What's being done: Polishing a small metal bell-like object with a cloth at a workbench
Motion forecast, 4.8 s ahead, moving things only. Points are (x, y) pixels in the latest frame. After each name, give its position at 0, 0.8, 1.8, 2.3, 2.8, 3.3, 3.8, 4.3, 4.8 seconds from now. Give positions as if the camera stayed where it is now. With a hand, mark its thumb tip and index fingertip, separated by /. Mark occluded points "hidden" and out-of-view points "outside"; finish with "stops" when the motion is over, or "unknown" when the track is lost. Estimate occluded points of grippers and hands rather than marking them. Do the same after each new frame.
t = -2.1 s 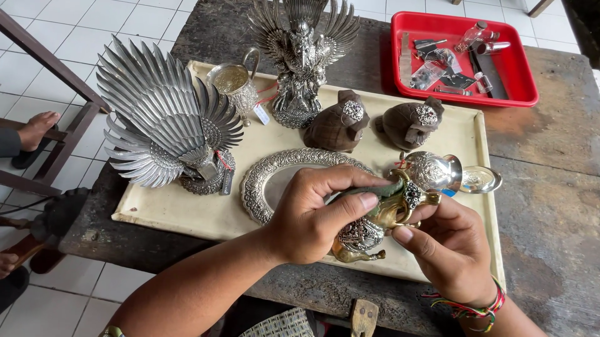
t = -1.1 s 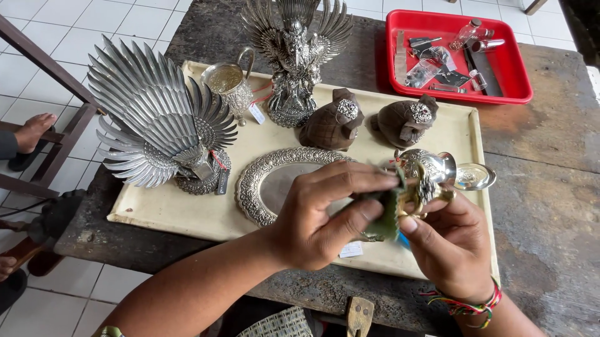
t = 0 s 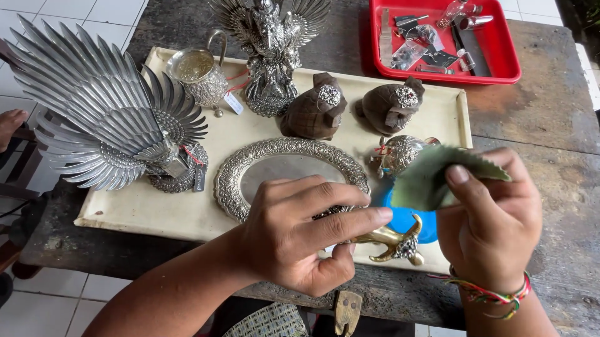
small gold and silver ornate figurine: (361, 232) (343, 210) (345, 224) (342, 223) (333, 220) (330, 220) (337, 214) (338, 218) (362, 209)
green polishing cloth: (436, 176) (417, 184) (381, 209) (372, 207) (369, 213) (371, 220) (367, 197) (371, 202) (396, 195)
left hand: (341, 232)/(387, 213) (340, 217)/(368, 183) (386, 245)/(347, 211) (385, 244)/(341, 208) (371, 245)/(341, 206) (370, 244)/(348, 202) (371, 218)/(336, 197) (370, 229)/(340, 202) (390, 219)/(364, 185)
right hand: (458, 172)/(473, 174) (498, 206)/(432, 181) (391, 216)/(395, 226) (385, 206)/(387, 219) (383, 213)/(375, 213) (387, 220)/(375, 210) (378, 199)/(372, 185) (372, 206)/(375, 208) (399, 195)/(405, 204)

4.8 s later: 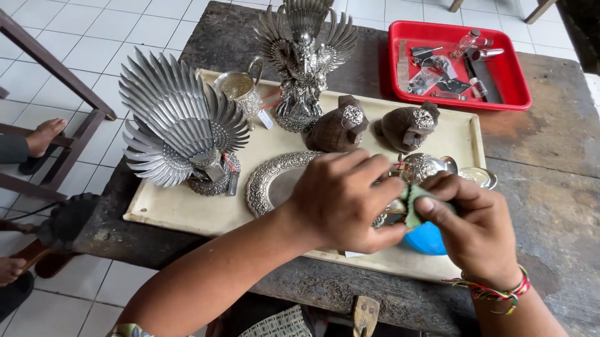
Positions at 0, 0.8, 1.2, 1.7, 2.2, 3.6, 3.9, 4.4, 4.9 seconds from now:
small gold and silver ornate figurine: (386, 212) (371, 218) (366, 223) (376, 214) (362, 209) (366, 215) (363, 211) (360, 207) (373, 214)
green polishing cloth: (416, 203) (417, 231) (426, 261) (410, 190) (413, 235) (401, 203) (406, 213) (409, 212) (402, 201)
left hand: (412, 222)/(390, 190) (394, 247)/(389, 211) (395, 274)/(389, 227) (399, 208)/(367, 198) (393, 242)/(370, 205) (387, 226)/(370, 195) (389, 226)/(369, 192) (392, 223)/(367, 188) (392, 211)/(370, 193)
right hand: (419, 203)/(424, 212) (424, 240)/(432, 242) (433, 253)/(415, 261) (409, 202)/(419, 210) (424, 233)/(408, 228) (406, 215)/(418, 233) (415, 216)/(399, 217) (432, 204)/(427, 201) (407, 204)/(416, 204)

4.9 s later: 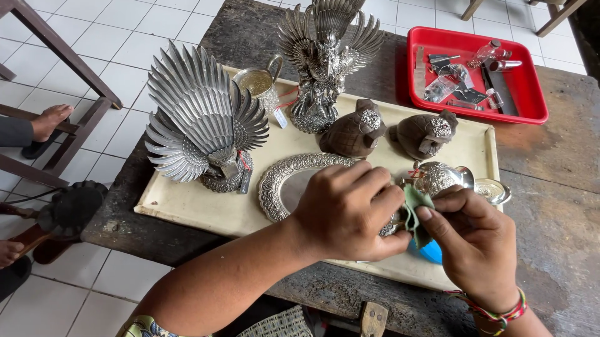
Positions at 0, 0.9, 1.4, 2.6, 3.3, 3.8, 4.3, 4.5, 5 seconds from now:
small gold and silver ornate figurine: (391, 223) (385, 218) (393, 217) (385, 211) (382, 213) (385, 223) (380, 215) (382, 211) (382, 209)
green polishing cloth: (415, 210) (426, 228) (424, 235) (424, 221) (408, 229) (432, 262) (411, 226) (417, 236) (416, 232)
left hand: (410, 220)/(390, 201) (415, 238)/(395, 201) (378, 208)/(384, 200) (388, 212)/(385, 197) (369, 209)/(382, 200) (409, 236)/(395, 215) (375, 199)/(382, 200) (385, 208)/(382, 198) (383, 204)/(380, 198)
right hand: (421, 213)/(430, 213) (438, 222)/(427, 221) (435, 224)/(432, 225) (433, 232)/(424, 210) (427, 220)/(429, 221) (446, 242)/(426, 240) (426, 223)/(427, 226) (433, 229)/(425, 220) (433, 224)/(418, 208)

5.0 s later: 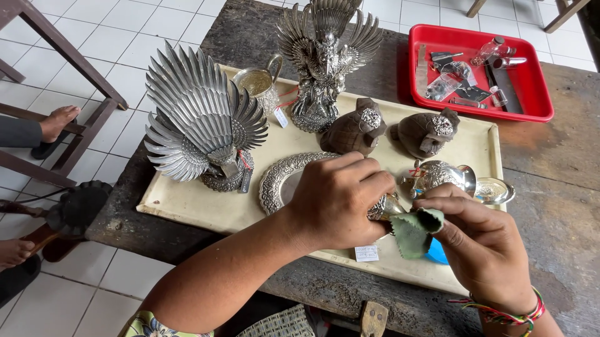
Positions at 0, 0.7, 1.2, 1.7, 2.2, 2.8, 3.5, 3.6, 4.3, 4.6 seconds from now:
small gold and silver ornate figurine: (381, 208) (386, 213) (383, 219) (382, 206) (382, 216) (385, 217) (383, 213) (388, 217) (388, 218) (381, 208)
green polishing cloth: (415, 231) (411, 215) (411, 226) (414, 221) (413, 229) (418, 225) (420, 224) (420, 213) (418, 217) (415, 219)
left hand: (381, 202)/(379, 196) (372, 205)/(380, 195) (371, 211)/(379, 201) (366, 205)/(372, 191) (373, 208)/(379, 201) (380, 205)/(379, 201) (377, 203)/(381, 194) (391, 216)/(386, 199) (381, 214)/(385, 200) (375, 205)/(374, 191)
right hand: (433, 223)/(417, 206) (424, 214)/(417, 209) (421, 220)/(430, 226) (425, 215)/(421, 208) (421, 228)/(429, 229) (425, 226)/(429, 234) (432, 220)/(429, 228) (428, 217)/(438, 235) (421, 219)/(439, 242) (423, 217)/(419, 224)

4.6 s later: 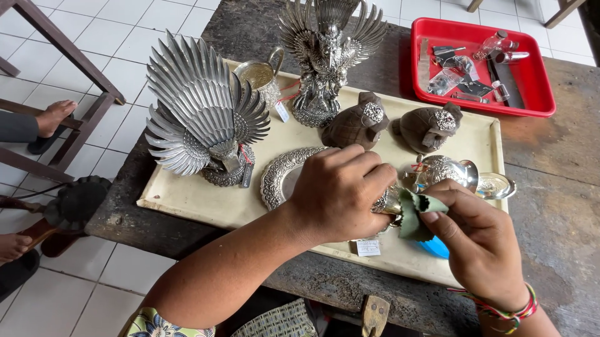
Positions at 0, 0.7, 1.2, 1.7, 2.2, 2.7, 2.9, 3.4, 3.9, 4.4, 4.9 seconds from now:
green polishing cloth: (417, 213) (414, 196) (412, 192) (408, 195) (406, 189) (402, 205) (404, 193) (404, 216) (407, 213) (407, 194) (406, 196)
left hand: (378, 199)/(377, 185) (384, 192)/(381, 185) (376, 188)/(377, 182) (388, 194)/(378, 176) (374, 182)/(378, 187) (370, 191)/(379, 183) (367, 187)/(376, 188) (367, 196)/(379, 192) (374, 188)/(390, 182) (365, 186)/(376, 179) (377, 176)/(378, 183)
right hand: (426, 211)/(421, 218) (421, 199)/(435, 184) (422, 193)/(433, 192) (425, 199)/(427, 190) (415, 192)/(427, 197) (420, 205)/(417, 188) (412, 196)/(424, 216) (415, 218)/(419, 225) (422, 209)/(435, 218) (417, 194)/(425, 211) (414, 193)/(424, 208)

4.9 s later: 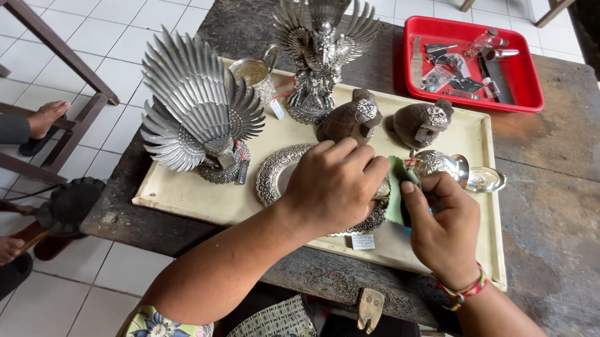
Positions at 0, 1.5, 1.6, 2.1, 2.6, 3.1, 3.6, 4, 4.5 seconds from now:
green polishing cloth: (399, 189) (397, 196) (399, 198) (406, 205) (399, 194) (406, 210) (401, 196) (407, 199) (407, 195)
left hand: (370, 169)/(371, 175) (362, 187)/(367, 168) (367, 190)/(372, 170) (370, 191)/(368, 177) (366, 190)/(373, 168) (367, 192)/(370, 171) (365, 186)/(373, 173) (378, 184)/(372, 175) (376, 185)/(370, 172)
right hand: (407, 185)/(417, 200) (406, 194)/(400, 187) (405, 192)/(404, 196) (418, 203)/(410, 200) (408, 190)/(410, 196) (408, 201)/(401, 197) (401, 194)/(410, 202) (409, 191)/(418, 207) (408, 193)/(416, 187)

